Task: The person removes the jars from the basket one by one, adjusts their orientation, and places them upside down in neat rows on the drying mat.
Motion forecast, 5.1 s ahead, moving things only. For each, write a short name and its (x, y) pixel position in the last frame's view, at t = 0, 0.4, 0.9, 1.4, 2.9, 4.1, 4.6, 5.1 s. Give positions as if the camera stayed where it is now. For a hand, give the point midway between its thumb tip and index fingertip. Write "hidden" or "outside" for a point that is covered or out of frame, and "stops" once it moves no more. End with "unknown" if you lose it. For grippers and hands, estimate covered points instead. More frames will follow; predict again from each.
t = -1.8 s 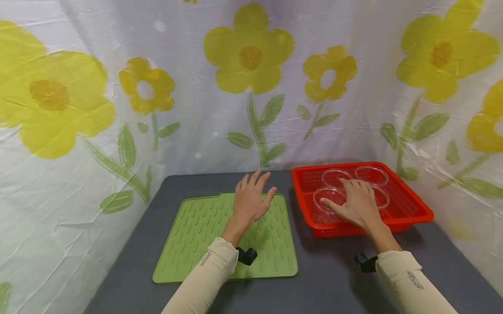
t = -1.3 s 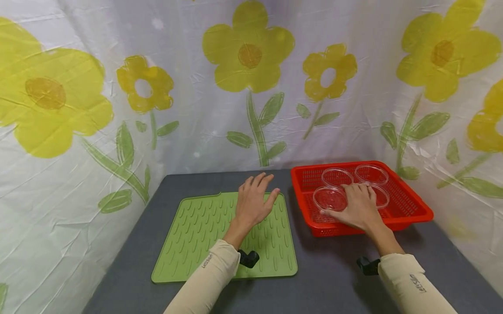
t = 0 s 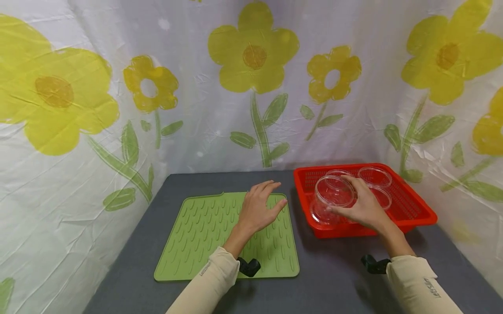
clear plastic jar: (331, 201) (329, 193) (323, 186) (310, 191) (288, 192) (289, 193) (288, 193) (284, 196)
left hand: (279, 192) (276, 191) (278, 192) (287, 195) (280, 192) (275, 187) (270, 188) (271, 184)
right hand: (329, 191) (326, 184) (321, 179) (307, 183) (296, 188) (292, 192) (291, 193) (288, 197)

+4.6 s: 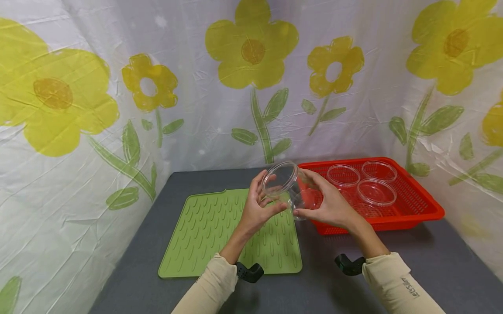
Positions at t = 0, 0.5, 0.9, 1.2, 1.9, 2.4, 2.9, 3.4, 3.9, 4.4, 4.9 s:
clear plastic jar: (288, 190) (283, 193) (280, 197) (280, 197) (276, 194) (272, 191) (269, 192) (268, 193) (269, 190) stops
left hand: (270, 185) (270, 181) (277, 193) (275, 195) (263, 192) (251, 190) (247, 190) (247, 190) (255, 190) (262, 191) (259, 191)
right hand: (291, 190) (288, 194) (282, 199) (280, 200) (280, 192) (282, 187) (282, 189) (280, 187) (278, 185) (267, 187) (263, 186)

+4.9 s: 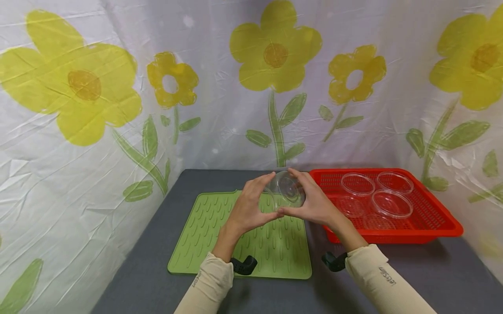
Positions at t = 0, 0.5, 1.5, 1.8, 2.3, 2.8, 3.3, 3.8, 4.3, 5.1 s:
clear plastic jar: (283, 191) (278, 187) (274, 191) (274, 190) (268, 191) (253, 190) (234, 191) (225, 195) (225, 196) (215, 202)
left hand: (274, 194) (268, 189) (261, 188) (238, 186) (208, 202) (196, 225) stops
right hand: (278, 188) (279, 182) (273, 183) (273, 183) (266, 182) (253, 180) (234, 182) (225, 185) (223, 188) (213, 193)

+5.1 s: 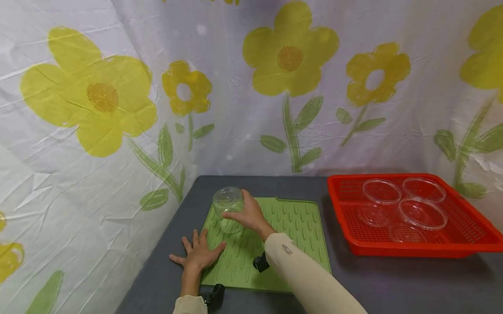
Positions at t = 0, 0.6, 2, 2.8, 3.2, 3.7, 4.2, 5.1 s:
right hand: (228, 200) (230, 200) (272, 194) (283, 195) (288, 194) (303, 190) (321, 193) (378, 190)

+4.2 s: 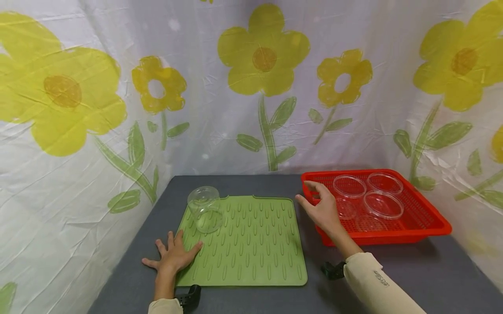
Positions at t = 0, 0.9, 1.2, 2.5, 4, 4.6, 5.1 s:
clear plastic jar: (377, 215) (377, 215) (377, 215) (378, 214) (369, 209) (350, 199) (328, 191)
right hand: (295, 189) (346, 185) (366, 184) (380, 204) (367, 198) (348, 185) (327, 177)

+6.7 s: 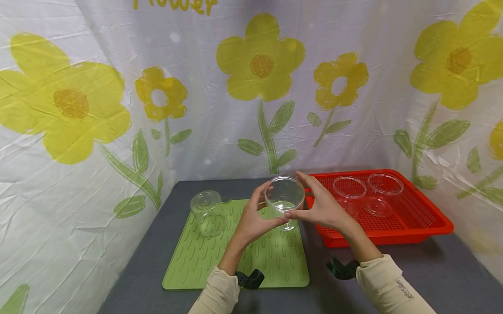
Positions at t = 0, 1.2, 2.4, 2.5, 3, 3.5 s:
clear plastic jar: (284, 203) (283, 201) (284, 214) stops
right hand: (285, 191) (285, 200) (284, 214) stops

